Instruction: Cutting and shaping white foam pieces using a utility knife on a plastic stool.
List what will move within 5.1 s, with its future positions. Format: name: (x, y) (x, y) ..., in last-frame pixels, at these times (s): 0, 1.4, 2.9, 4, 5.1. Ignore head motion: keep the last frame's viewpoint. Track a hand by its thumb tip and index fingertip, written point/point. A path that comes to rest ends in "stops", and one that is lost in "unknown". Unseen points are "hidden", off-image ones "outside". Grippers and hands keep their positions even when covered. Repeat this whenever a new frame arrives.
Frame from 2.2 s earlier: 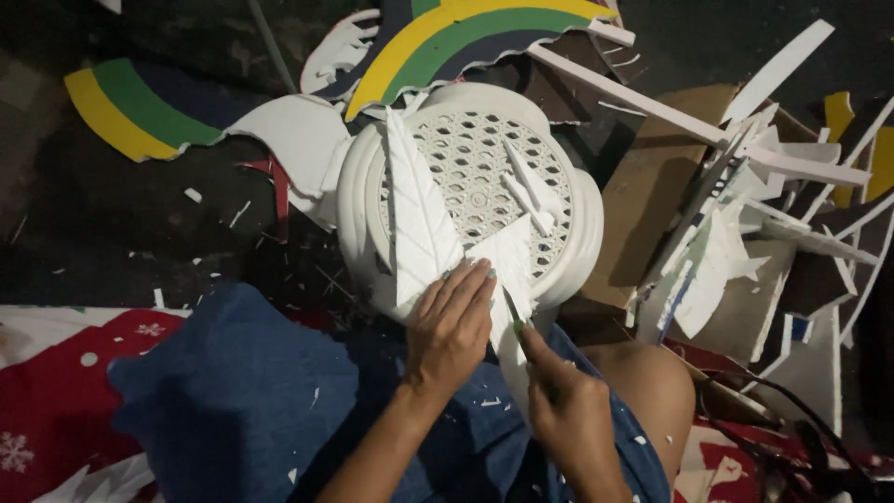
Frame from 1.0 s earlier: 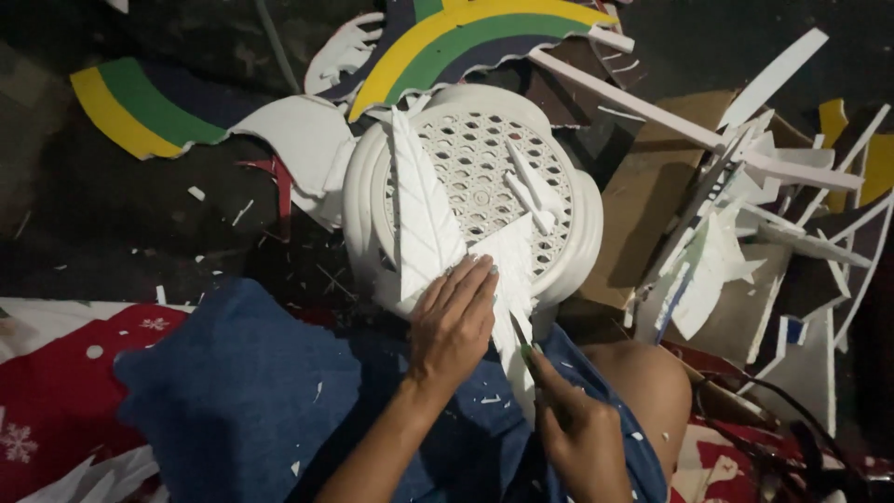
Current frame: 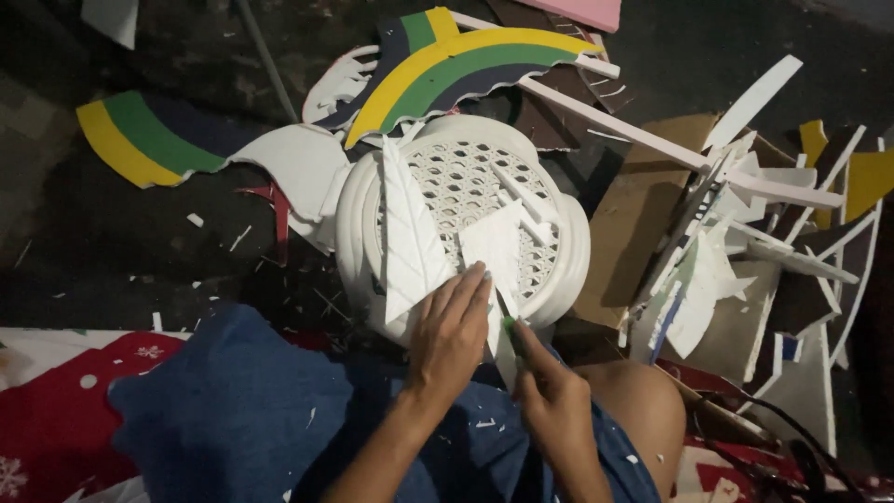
green utility knife: (510, 326) (516, 353) (513, 351) stops
notched white foam feather: (496, 282) (493, 272) (487, 257) (491, 253) (486, 243)
right hand: (530, 383)/(516, 326) (540, 409)/(528, 364) (534, 407)/(527, 363) (535, 406)/(527, 355) (535, 398)/(523, 349)

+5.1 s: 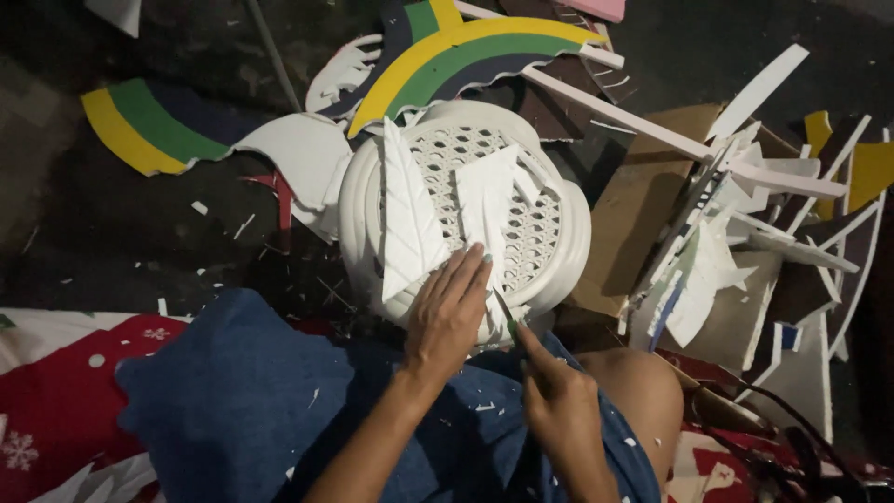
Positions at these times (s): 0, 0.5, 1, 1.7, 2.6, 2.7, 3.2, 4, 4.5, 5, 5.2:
green utility knife: (513, 328) (510, 327) (507, 330) (503, 341) (503, 346) (504, 350) (508, 357) (516, 328) (517, 303) stops
left hand: (481, 294)/(489, 262) (479, 291)/(487, 255) (482, 288)/(487, 257) (480, 290)/(486, 254) (482, 290)/(487, 256) (483, 289)/(487, 257) (481, 288)/(488, 257) (475, 288)/(485, 252) (480, 289)/(480, 242) stops
right hand: (535, 378)/(523, 331) (531, 381)/(518, 330) (528, 389)/(518, 335) (509, 403)/(511, 349) (511, 404)/(511, 353) (513, 410)/(513, 359) (520, 418)/(517, 367) (532, 377)/(526, 334) (528, 349)/(528, 307) (534, 354)/(521, 314) (536, 355)/(525, 312)

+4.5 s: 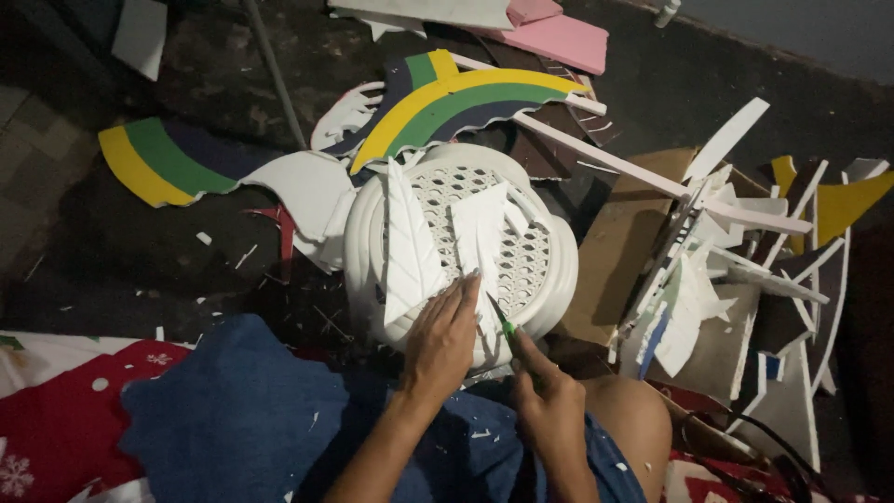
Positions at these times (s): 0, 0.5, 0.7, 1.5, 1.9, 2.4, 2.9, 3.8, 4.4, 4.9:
green utility knife: (508, 333) (501, 337) (507, 337) (507, 339) (509, 335) (508, 334) (512, 337) (510, 338) (505, 346) (510, 356)
left hand: (474, 319)/(474, 275) (472, 317)/(474, 273) (471, 318)/(473, 272) (476, 306)/(481, 272) (468, 296)/(484, 291) (473, 286)/(492, 280) (468, 319)/(476, 313) (475, 324)/(484, 308) (474, 321)/(481, 309) (474, 317)/(481, 305)
right hand: (520, 376)/(519, 337) (525, 382)/(513, 344) (527, 382)/(517, 341) (529, 384)/(520, 346) (528, 378)/(518, 343) (528, 381)/(517, 341) (533, 385)/(521, 344) (529, 390)/(521, 347) (525, 388)/(517, 356) (536, 403)/(524, 362)

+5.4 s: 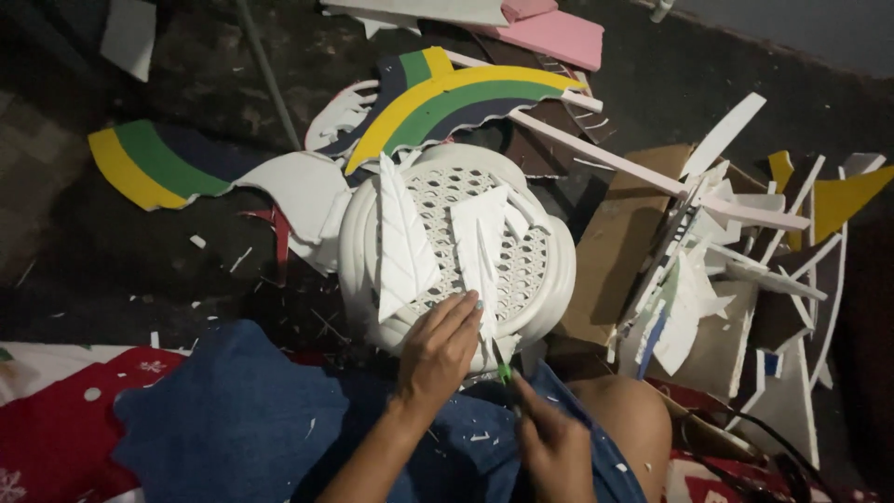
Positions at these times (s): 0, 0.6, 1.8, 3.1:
green utility knife: (506, 373) (501, 365) (506, 354) (542, 387)
left hand: (474, 324)/(479, 312) (471, 325)/(479, 311) (471, 324)/(479, 306) (483, 259)/(496, 246)
right hand: (528, 430)/(516, 384) (507, 416)/(511, 374) (527, 400)/(520, 363) (540, 433)/(550, 398)

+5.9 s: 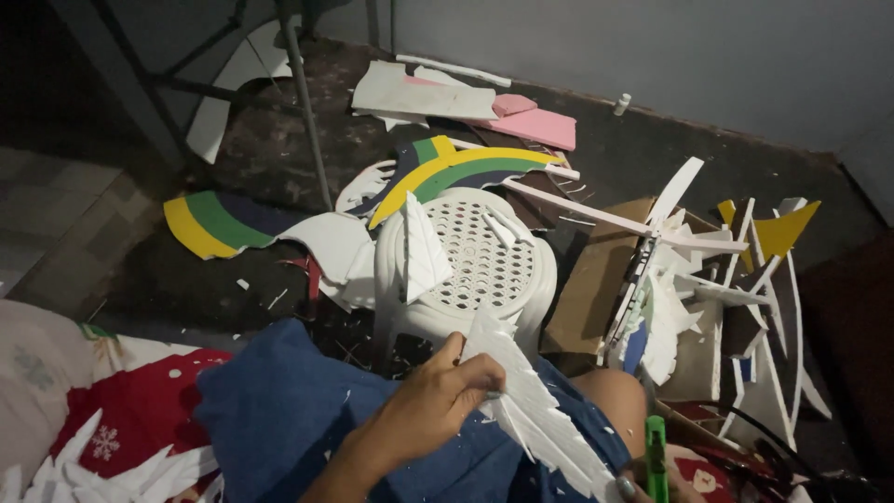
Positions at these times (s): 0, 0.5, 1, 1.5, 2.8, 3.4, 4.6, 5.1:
green utility knife: (655, 440) (650, 428) (623, 416) (614, 454) (520, 428) (513, 422) (581, 368) (586, 340)
notched white foam feather: (534, 408) (531, 394) (507, 384) (502, 390) (496, 387) (502, 390) (474, 356) (533, 354)
left hand: (482, 392)/(496, 386) (444, 335)/(445, 331) (446, 358)/(445, 312) (459, 368)/(450, 333) (467, 382)/(474, 333) (472, 390)/(478, 340) (439, 400)/(386, 340) (467, 404)/(468, 362)
right hand: (623, 479)/(626, 476) (622, 470)/(622, 462) (600, 468)/(601, 454) (592, 494)/(582, 475) (549, 469)/(526, 432) (524, 483)/(522, 429) (559, 391)/(556, 371) (558, 359)/(559, 347)

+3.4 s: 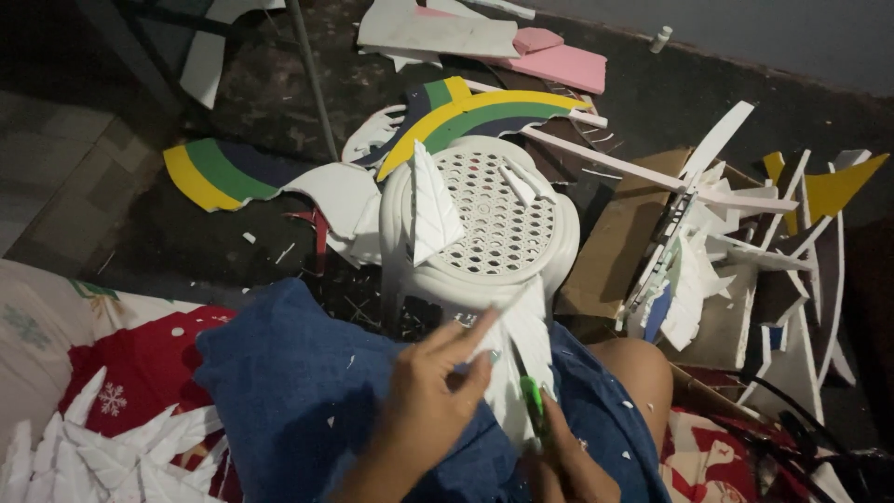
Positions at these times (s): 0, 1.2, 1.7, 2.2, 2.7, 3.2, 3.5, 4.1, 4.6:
green utility knife: (529, 391) (603, 334) (610, 304) (547, 289) (508, 263) (500, 261) (501, 261) (501, 269) (504, 277)
notched white foam feather: (520, 363) (489, 321) (551, 317) (508, 334) (499, 323) stops
left hand: (487, 362)/(494, 308) (450, 368)/(394, 303) (480, 370)/(482, 326) (494, 294)/(490, 254) (490, 287)/(488, 262) stops
right hand: (539, 453)/(539, 399) (578, 358)/(576, 336) (578, 323)/(580, 310) (555, 319)/(548, 300) (519, 310)/(515, 265) (515, 306)/(508, 266) (517, 305)/(508, 264) (521, 310)/(509, 273) (523, 320)/(511, 282)

